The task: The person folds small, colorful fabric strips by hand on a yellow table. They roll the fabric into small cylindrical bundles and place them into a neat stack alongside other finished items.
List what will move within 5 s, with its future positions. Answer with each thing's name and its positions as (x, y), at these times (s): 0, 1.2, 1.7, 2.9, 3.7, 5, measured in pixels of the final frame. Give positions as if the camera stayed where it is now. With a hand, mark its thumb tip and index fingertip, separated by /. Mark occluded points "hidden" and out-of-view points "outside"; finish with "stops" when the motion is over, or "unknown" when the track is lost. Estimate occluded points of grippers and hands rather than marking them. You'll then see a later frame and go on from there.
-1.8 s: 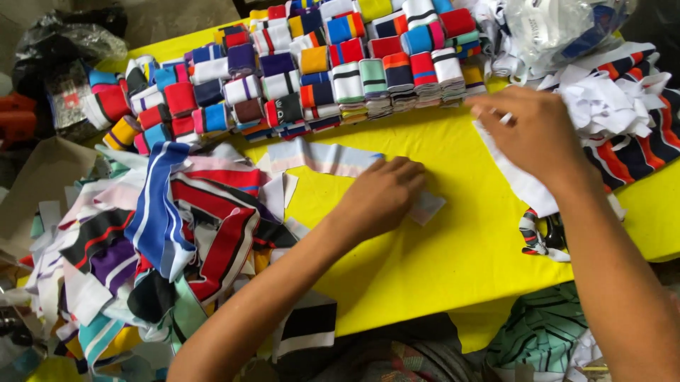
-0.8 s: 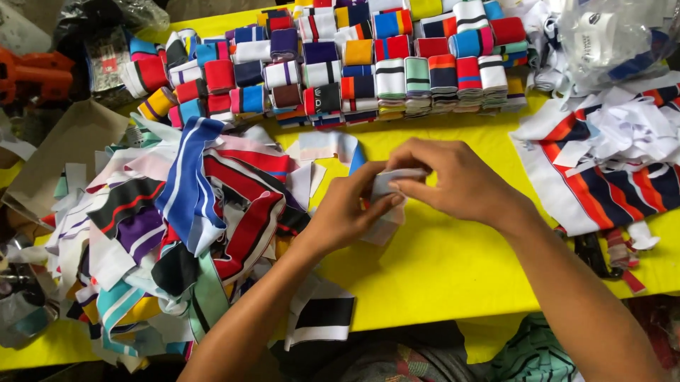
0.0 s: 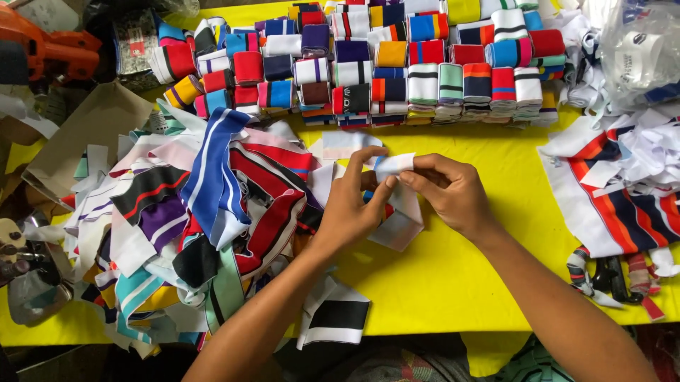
left hand: (392, 182)/(387, 151) (396, 177)/(397, 172) (394, 176)/(397, 168) (388, 180)/(395, 163) (379, 176)/(393, 169) (374, 176)/(393, 171)
right hand: (407, 176)/(402, 168) (412, 174)/(408, 167) (414, 169)/(407, 167) (419, 179)/(413, 165) (427, 176)/(414, 173) (431, 176)/(410, 171)

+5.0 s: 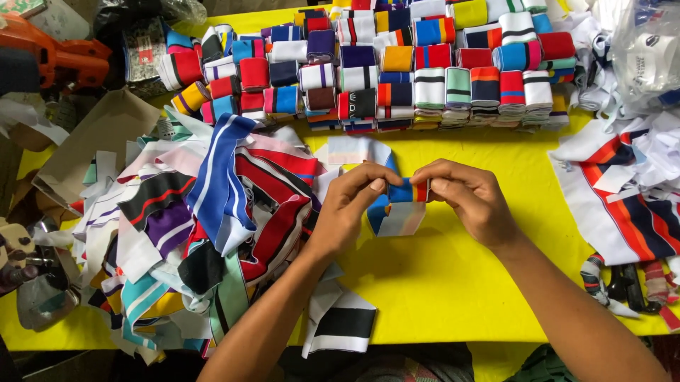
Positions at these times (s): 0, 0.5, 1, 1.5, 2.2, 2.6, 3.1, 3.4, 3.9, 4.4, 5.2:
blue, yellow and red striped fabric strip: (401, 193) (404, 186) (406, 184) (402, 185) (404, 182) (405, 183) (405, 185) (403, 180) (405, 179) (405, 190) (402, 180)
left hand: (378, 181)/(397, 176) (394, 190)/(402, 179) (398, 192)/(402, 175) (384, 181)/(395, 174) (397, 189)/(401, 172) (394, 189)/(402, 172) (396, 190)/(400, 174) (396, 186)/(394, 162) (398, 193)/(399, 181) (379, 183)/(397, 179) (405, 194)/(405, 182)
right hand: (436, 181)/(415, 176) (420, 191)/(415, 179) (421, 188)/(416, 172) (421, 185)/(412, 175) (420, 188)/(415, 174) (427, 184)/(421, 171) (428, 182)/(418, 158) (413, 189)/(406, 182) (419, 187)/(412, 177) (428, 187)/(416, 179) (417, 190)/(417, 178)

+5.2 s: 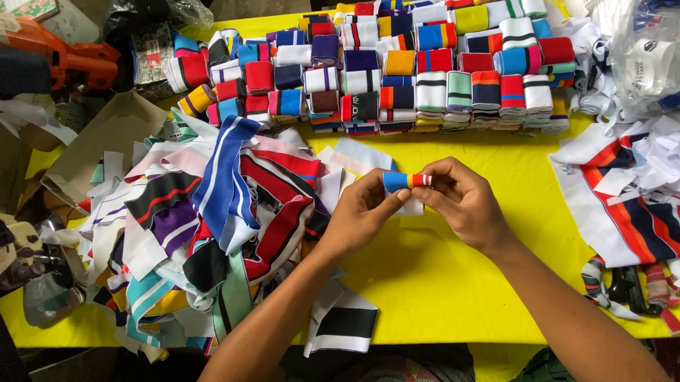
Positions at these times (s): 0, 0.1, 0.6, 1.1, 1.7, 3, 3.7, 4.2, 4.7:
left hand: (407, 195)/(407, 184) (408, 191)/(410, 182) (394, 185)/(398, 170) (389, 186)/(393, 168) (398, 189)/(404, 170) (402, 194)/(402, 183) (397, 190)/(400, 176) (383, 180)/(397, 171) (406, 195)/(405, 173)
right hand: (419, 192)/(419, 179) (419, 191)/(419, 178) (409, 197)/(401, 158) (414, 190)/(406, 155) (422, 186)/(418, 172) (421, 187)/(415, 175) (420, 191)/(416, 177) (434, 186)/(419, 176) (419, 190)/(414, 180)

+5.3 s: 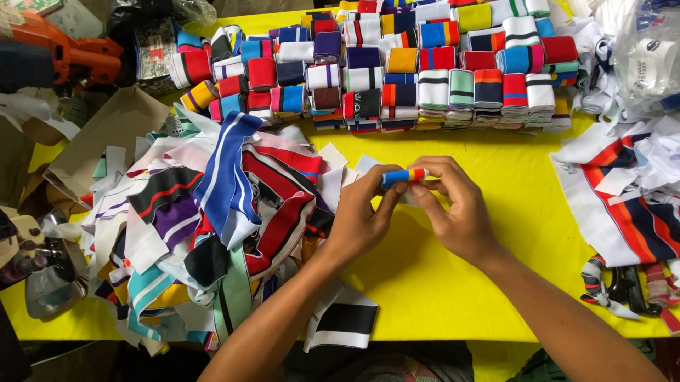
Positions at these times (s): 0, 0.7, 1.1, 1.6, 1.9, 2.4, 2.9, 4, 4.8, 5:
blue, yellow and red striped fabric strip: (404, 177) (407, 185) (407, 187) (404, 182) (405, 186) (409, 182) (410, 187) stops
left hand: (402, 188)/(408, 171) (394, 186)/(402, 166) (404, 192)/(407, 175) (401, 188)/(400, 173) (402, 189)/(404, 181) (406, 195)/(405, 174) (395, 187)/(401, 168) (405, 192)/(405, 175) (377, 187)/(399, 172) (400, 190)/(402, 175)
right hand: (416, 185)/(410, 168) (429, 184)/(422, 173) (437, 184)/(430, 175) (416, 188)/(412, 181) (419, 185)/(413, 183) (422, 184)/(419, 177) (429, 187)/(421, 173) (421, 184)/(415, 181) (434, 187)/(424, 176) (438, 188)/(423, 177)

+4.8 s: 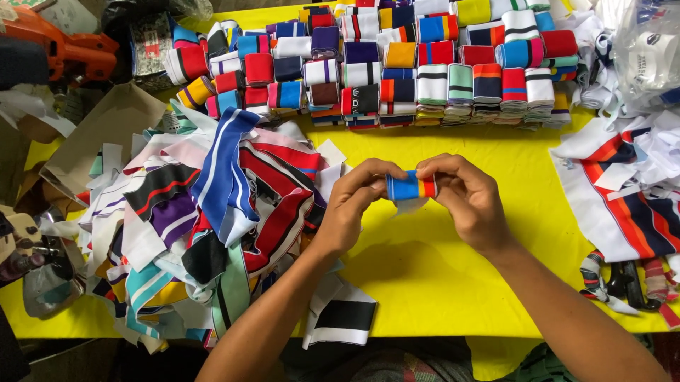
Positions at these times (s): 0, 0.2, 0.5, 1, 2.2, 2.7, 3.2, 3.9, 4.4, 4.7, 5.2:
blue, yellow and red striped fabric strip: (410, 187) (408, 185) (404, 177) (406, 177) (407, 181) (404, 180) (407, 177) (408, 188) (411, 172) (420, 169) (507, 153)
left hand: (377, 184)/(399, 169) (400, 186)/(402, 171) (398, 182)/(394, 165) (404, 185)/(399, 166) (405, 186)/(400, 164) (398, 179)/(399, 169) (407, 188)/(404, 169) (402, 185)/(400, 170) (401, 178)/(402, 170) (414, 182)/(411, 168) (504, 153)/(501, 141)
right hand: (433, 184)/(424, 173) (438, 184)/(422, 173) (420, 179)/(407, 173) (422, 179)/(408, 177) (420, 184)/(414, 164) (419, 180)/(410, 168) (415, 185)/(411, 173) (423, 194)/(407, 176) (414, 185)/(421, 150) (426, 175)/(441, 146) (513, 156)/(538, 137)

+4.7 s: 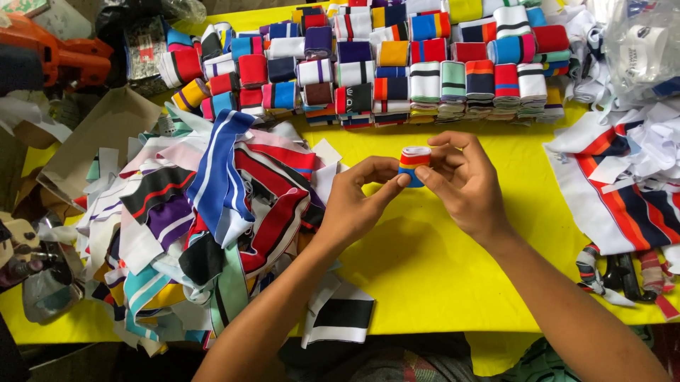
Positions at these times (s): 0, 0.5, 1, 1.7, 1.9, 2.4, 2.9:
blue, yellow and red striped fabric strip: (413, 167) (498, 149) (563, 101) (552, 105) (547, 96) stops
left hand: (406, 179)/(404, 165) (495, 148)/(492, 137) (554, 149)/(554, 136) (542, 168)/(541, 145) (515, 191)/(511, 181) (379, 206)/(384, 191) (369, 211)/(374, 184)
right hand: (419, 172)/(433, 143) (505, 151)/(529, 132) (567, 101)/(578, 96) (562, 104)/(555, 91) (555, 122)/(550, 112) (404, 198)/(403, 176) (422, 206)/(412, 202)

